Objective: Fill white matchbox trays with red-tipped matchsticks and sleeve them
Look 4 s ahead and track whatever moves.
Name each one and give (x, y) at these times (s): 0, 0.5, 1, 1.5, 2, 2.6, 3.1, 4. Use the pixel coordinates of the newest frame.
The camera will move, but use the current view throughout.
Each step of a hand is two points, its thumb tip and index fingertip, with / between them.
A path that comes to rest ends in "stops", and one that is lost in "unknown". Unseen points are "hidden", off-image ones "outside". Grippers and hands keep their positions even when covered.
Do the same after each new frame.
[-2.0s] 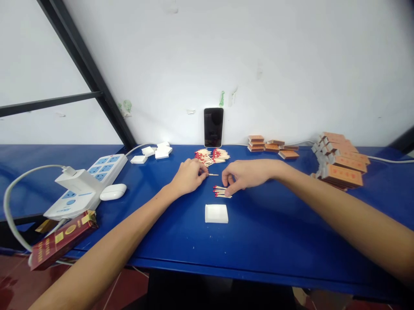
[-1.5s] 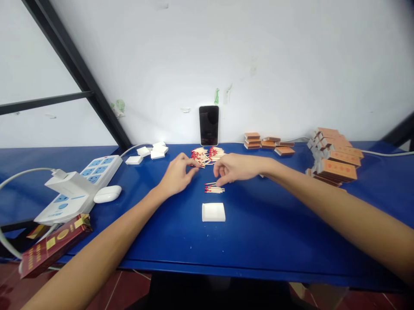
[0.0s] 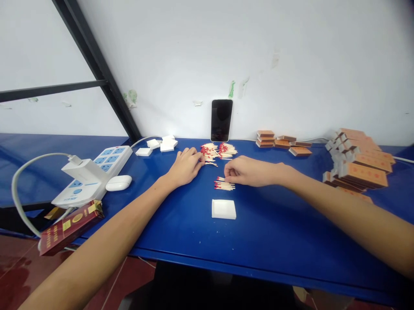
left hand: (203, 162)/(202, 164) (222, 174)/(221, 178) (205, 165)/(202, 166) (207, 166)/(205, 168) (204, 160)/(204, 161) (212, 164)/(210, 166) (210, 163)/(211, 163) (219, 171)/(221, 174)
right hand: (228, 182)/(231, 184) (221, 161)/(223, 165) (228, 166)/(228, 169) (234, 171)/(234, 175) (230, 158)/(232, 162) stops

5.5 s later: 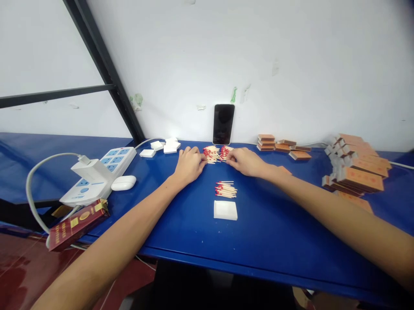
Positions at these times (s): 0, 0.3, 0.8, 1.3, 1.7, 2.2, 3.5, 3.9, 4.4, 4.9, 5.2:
left hand: (206, 160)/(205, 161) (206, 161)/(205, 163) (224, 176)/(224, 179) (209, 161)/(209, 162) (208, 161)/(208, 161) (207, 161)/(206, 162) (222, 173)/(220, 175) (206, 157)/(203, 159) (208, 163)/(207, 165) (221, 167)/(219, 171) (204, 161)/(204, 163)
right hand: (228, 161)/(231, 164) (233, 161)/(234, 165) (232, 160)/(232, 163) (232, 179)/(232, 182) (227, 175)/(226, 173) (232, 161)/(230, 163) (233, 167)/(235, 171) (232, 180)/(234, 182) (227, 167)/(226, 171) (233, 176)/(234, 181) (222, 159)/(221, 160)

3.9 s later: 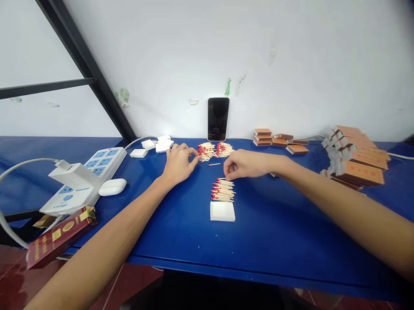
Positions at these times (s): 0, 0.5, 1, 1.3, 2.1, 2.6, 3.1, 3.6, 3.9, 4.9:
left hand: (200, 155)/(198, 157) (203, 162)/(202, 163) (217, 166)/(215, 169) (199, 160)/(199, 162) (207, 159)/(207, 163) (203, 160)/(204, 160) (213, 166)/(212, 168) (221, 175)/(225, 184) (210, 166)/(216, 170) (226, 234)/(219, 210)
right hand: (228, 179)/(230, 180) (223, 165)/(222, 169) (229, 175)/(230, 180) (218, 157)/(216, 158) (227, 177)/(227, 181) (216, 150)/(218, 153) (215, 152)/(219, 155) (220, 149)/(221, 152) (222, 157)/(222, 159) (221, 208)/(223, 193)

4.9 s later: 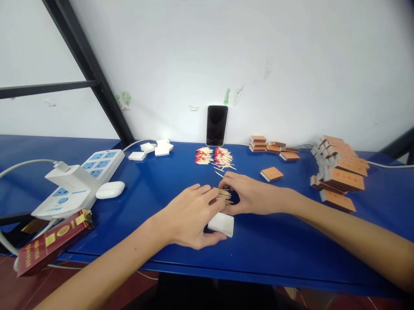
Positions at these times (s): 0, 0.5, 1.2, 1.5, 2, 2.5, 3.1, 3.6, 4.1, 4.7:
bunch of red-tipped matchsticks: (223, 196) (220, 195) (221, 196) (222, 197) (224, 196) (225, 196) (223, 195) (228, 213) (223, 221) (221, 218)
left hand: (225, 237)/(218, 214) (225, 243)/(214, 212) (221, 222)/(217, 216) (221, 239)/(219, 208) (222, 201)/(220, 197) (219, 199)/(215, 202) (210, 195)/(213, 199) (214, 216)/(217, 223) (215, 223)/(221, 222) (216, 223)/(217, 226)
right hand: (221, 212)/(222, 197) (223, 209)/(221, 195) (227, 205)/(224, 197) (226, 207)/(223, 197) (229, 206)/(231, 200) (224, 199)/(224, 203) (227, 196)/(225, 200) (230, 218)/(232, 223) (228, 227)/(227, 224) (224, 225)/(218, 216)

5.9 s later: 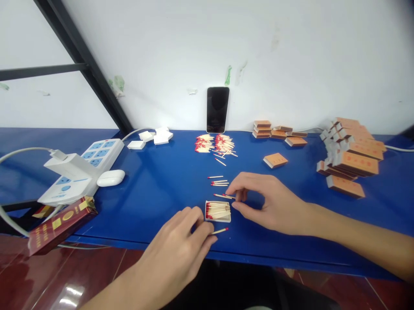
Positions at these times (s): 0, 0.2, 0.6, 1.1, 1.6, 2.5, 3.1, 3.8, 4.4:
white matchbox tray: (218, 211) (218, 211) (218, 211) (216, 211) (218, 217) (222, 218) stops
bunch of red-tipped matchsticks: (218, 210) (218, 210) (218, 210) (216, 209) (218, 215) (222, 216) (219, 218) (223, 216) (225, 219)
single red-tipped matchstick: (219, 231) (220, 238) (226, 195) (223, 198) hidden hidden hidden hidden hidden
left hand: (210, 235)/(212, 239) (207, 235)/(211, 240) (218, 196)/(218, 206) (211, 219)/(218, 200) (216, 229)/(215, 205) (217, 229)/(219, 222) (216, 229)/(221, 212) (216, 229)/(230, 217) (219, 229)/(233, 222)
right hand: (235, 206)/(228, 200) (240, 203)/(230, 198) (227, 200)/(224, 204) (230, 199)/(223, 201) (230, 199)/(234, 203) (224, 208)/(209, 203) (229, 213)/(219, 220) (228, 214)/(229, 217) (227, 217)/(228, 216)

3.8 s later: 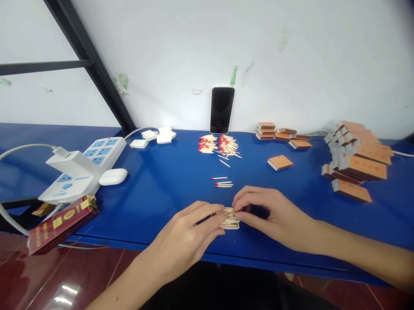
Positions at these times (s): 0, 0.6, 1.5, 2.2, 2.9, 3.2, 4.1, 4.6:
white matchbox tray: (227, 220) (228, 222) (227, 216) (225, 218) (227, 218) (222, 212) (226, 213) (213, 257)
bunch of red-tipped matchsticks: (228, 218) (231, 221) (230, 215) (222, 215) (225, 210) (222, 212) (225, 211) hidden
orange matchbox sleeve: (280, 163) (280, 163) (280, 163) (280, 163) (280, 163) (274, 173) (249, 212) (226, 262)
left hand: (221, 231)/(236, 219) (225, 231)/(239, 224) (218, 229)/(236, 219) (219, 228)/(219, 219) (221, 227)/(226, 228) (217, 224)/(222, 213) (218, 228)/(233, 222) outside/(220, 240)
right hand: (234, 216)/(234, 219) (233, 219)/(233, 218) (226, 185)/(228, 190) (226, 224)/(228, 229) (228, 212)/(227, 209) (289, 170)/(266, 159) (243, 223)/(231, 204) (240, 296)/(217, 272)

